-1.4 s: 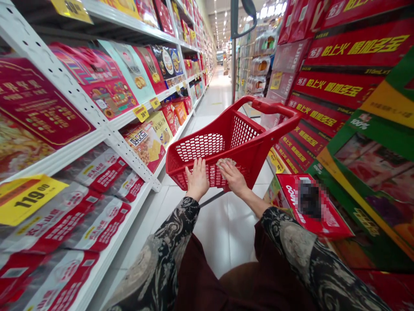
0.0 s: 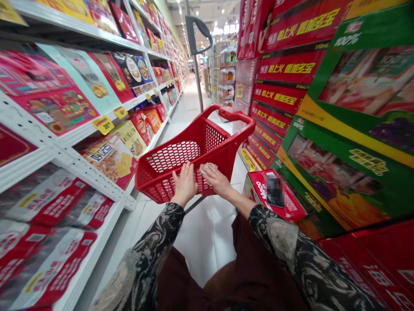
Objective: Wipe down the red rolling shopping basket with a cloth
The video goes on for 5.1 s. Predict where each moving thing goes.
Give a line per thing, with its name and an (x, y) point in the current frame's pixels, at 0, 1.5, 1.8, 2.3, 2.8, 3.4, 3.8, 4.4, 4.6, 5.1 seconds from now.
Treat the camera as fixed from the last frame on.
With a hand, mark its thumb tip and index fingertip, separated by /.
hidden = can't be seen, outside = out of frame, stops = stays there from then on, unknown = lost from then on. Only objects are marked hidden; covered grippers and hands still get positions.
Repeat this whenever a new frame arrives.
red rolling shopping basket: (194, 157) (187, 164) (189, 165) (193, 160) (197, 155) (197, 152) stops
small white patterned cloth: (206, 171) (206, 154) (213, 150) (205, 161) (203, 163) (200, 168) (189, 185) (194, 183) (198, 191) (201, 181)
left hand: (194, 182)/(193, 164) (174, 189)/(176, 176) (170, 198)/(174, 187) (178, 195)/(182, 186) (180, 199)/(183, 189) (176, 197)/(183, 186) (180, 194)/(182, 182) (177, 201)/(182, 182) (178, 202)/(183, 182) (181, 203)/(185, 182)
right hand: (208, 177)/(202, 173) (202, 154)/(199, 155) (212, 152)/(205, 151) (205, 162)/(198, 159) (201, 166)/(194, 162) (203, 171)/(195, 166) (191, 198)/(184, 193) (197, 194)/(188, 186) (198, 206)/(190, 199) (201, 192)/(194, 178)

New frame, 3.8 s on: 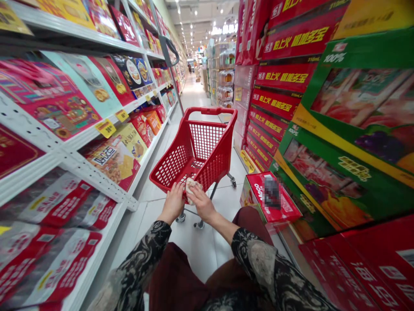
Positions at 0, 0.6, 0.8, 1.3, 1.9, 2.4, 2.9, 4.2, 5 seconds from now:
small white patterned cloth: (191, 187) (195, 186) (199, 192) (202, 183) (205, 168) (212, 167) (217, 170) (208, 205) (202, 214)
left hand: (183, 196)/(185, 184) (180, 202)/(184, 184) (181, 203)/(185, 184) (184, 204)/(187, 185) (192, 203)/(193, 186) (209, 201)/(210, 184) (191, 199)/(193, 182) (199, 201)/(201, 185) (200, 208)/(199, 206)
right hand: (193, 199)/(186, 194) (199, 195)/(190, 188) (199, 206)/(192, 200) (202, 193)/(196, 180) (208, 171)/(199, 166) (212, 172)/(205, 170) (216, 181)/(208, 177) (211, 203)/(207, 196) (207, 205)/(201, 205)

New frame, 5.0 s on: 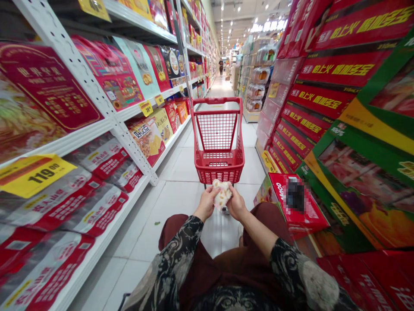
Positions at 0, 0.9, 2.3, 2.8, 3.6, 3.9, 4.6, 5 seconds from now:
small white patterned cloth: (222, 194) (203, 190) (229, 178) (232, 190) (230, 187) (227, 178) (219, 172) (236, 164)
left hand: (221, 187)/(219, 186) (201, 183)/(204, 182) (214, 192)/(216, 175) (220, 197)/(225, 179) (230, 189)/(232, 180) (233, 176)/(234, 175) (213, 181)/(213, 167) (215, 182)/(216, 167)
right hand: (228, 186)/(221, 186) (206, 190)/(198, 187) (234, 183)/(227, 178) (235, 193)/(228, 190) (236, 187)/(226, 182) (226, 188)/(225, 172) (219, 174)/(216, 168) (233, 171)/(231, 163)

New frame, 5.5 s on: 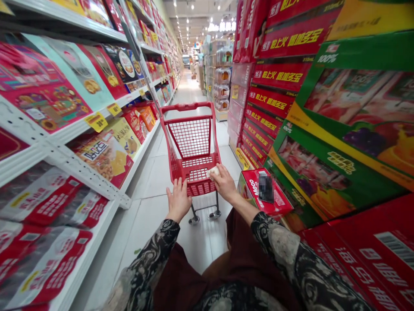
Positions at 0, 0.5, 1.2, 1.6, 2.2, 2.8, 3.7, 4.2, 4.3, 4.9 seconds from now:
small white patterned cloth: (213, 173) (215, 171) (215, 169) (198, 175) (210, 182) (213, 180) (183, 179) (195, 178) (186, 177) (193, 180)
left hand: (188, 195)/(186, 180) (187, 194)/(185, 180) (192, 192)/(190, 179) (201, 171)/(200, 168) (206, 182)/(210, 172) (210, 180)/(213, 170) (180, 183)/(183, 174) (193, 181)/(197, 174) (184, 181)/(189, 173) (191, 181)/(192, 178)
right hand: (213, 179)/(209, 175) (217, 178)/(212, 171) (217, 173)/(214, 166) (202, 182)/(201, 165) (214, 183)/(211, 170) (218, 185)/(213, 169) (218, 185)/(211, 171) (217, 183)/(211, 172) (215, 182)/(210, 173) (214, 182)/(213, 170)

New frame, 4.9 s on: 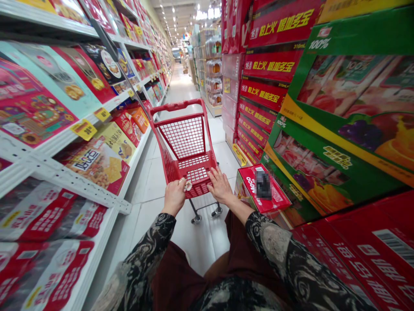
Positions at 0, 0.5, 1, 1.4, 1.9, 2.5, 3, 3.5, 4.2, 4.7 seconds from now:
red rolling shopping basket: (185, 151) (182, 153) (172, 159) (168, 161) (159, 166) (153, 169) (154, 169) (159, 168) stops
small white patterned cloth: (186, 185) (194, 189) (183, 185) (184, 183) (184, 180) (170, 179) (158, 180) (190, 182) (170, 177) (182, 176)
left hand: (184, 186)/(185, 182) (192, 191)/(199, 184) (181, 188)/(187, 179) (180, 187)/(187, 178) (179, 183)/(186, 173) (166, 184)/(171, 172) (154, 183)/(157, 171) (186, 186)/(191, 174) (168, 181)/(172, 170) (180, 178)/(184, 168)
right hand: (208, 185)/(207, 172) (211, 178)/(210, 169) (209, 186)/(203, 175) (216, 179)/(210, 168) (215, 187)/(208, 177) (206, 188)/(203, 173) (209, 187)/(204, 173) (210, 187)/(205, 172) (214, 182)/(210, 167) (214, 186)/(210, 169)

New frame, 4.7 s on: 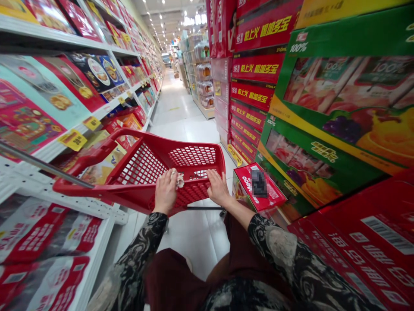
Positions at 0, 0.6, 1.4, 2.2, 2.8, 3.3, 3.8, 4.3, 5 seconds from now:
red rolling shopping basket: (154, 173) (152, 175) (152, 174) (153, 174) (153, 171) (155, 170) (155, 169) (159, 171) (165, 179)
small white patterned cloth: (179, 180) (194, 182) (187, 184) (199, 180) (206, 174) (208, 171) (215, 167) (221, 165) (211, 174)
left hand: (176, 183)/(180, 172) (194, 187)/(189, 170) (184, 190)/(180, 175) (183, 193)/(182, 177) (178, 190)/(178, 175) (183, 189)/(180, 173) (174, 189)/(167, 173) (169, 193)/(163, 175) (160, 199)/(156, 180)
right hand: (211, 188)/(206, 171) (195, 188)/(191, 171) (192, 185)/(187, 182) (204, 183)/(197, 179) (206, 177)/(202, 175) (208, 176)/(200, 171) (217, 175)/(210, 168) (221, 172)/(215, 165) (216, 178)/(207, 173)

